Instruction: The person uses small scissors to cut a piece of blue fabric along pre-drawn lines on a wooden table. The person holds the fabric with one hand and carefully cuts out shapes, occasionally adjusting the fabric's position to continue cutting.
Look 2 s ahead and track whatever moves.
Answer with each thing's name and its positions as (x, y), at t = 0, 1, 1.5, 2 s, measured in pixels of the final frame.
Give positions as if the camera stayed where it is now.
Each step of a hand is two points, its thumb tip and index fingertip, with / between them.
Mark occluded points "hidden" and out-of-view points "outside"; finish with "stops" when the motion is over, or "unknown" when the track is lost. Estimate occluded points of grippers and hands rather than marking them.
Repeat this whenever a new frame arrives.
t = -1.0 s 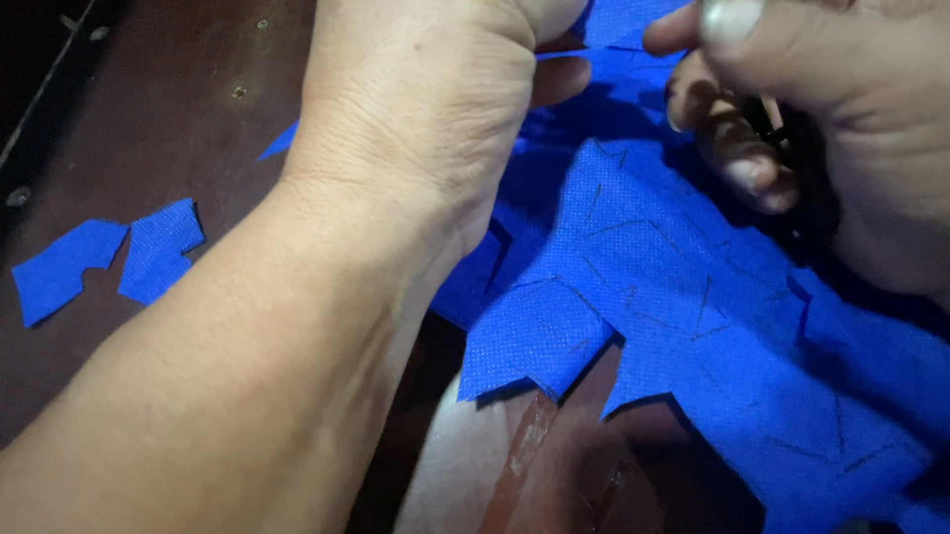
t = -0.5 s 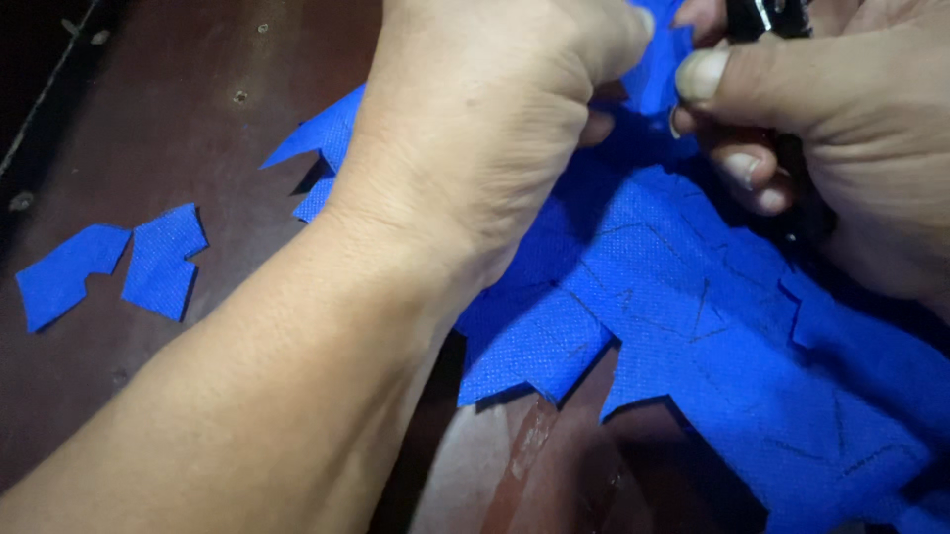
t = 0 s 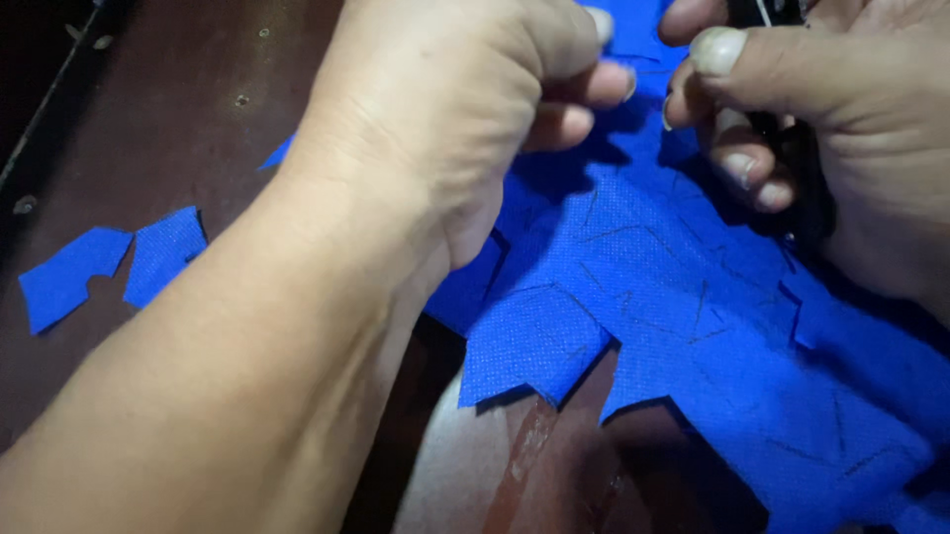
small black scissors: (784, 116) (757, 112) hidden hidden
left hand: (604, 39)/(590, 23) (616, 9)/outside (582, 23)/outside (586, 46)/(524, 13)
right hand: (704, 50)/(677, 24) outside/(657, 42) unknown

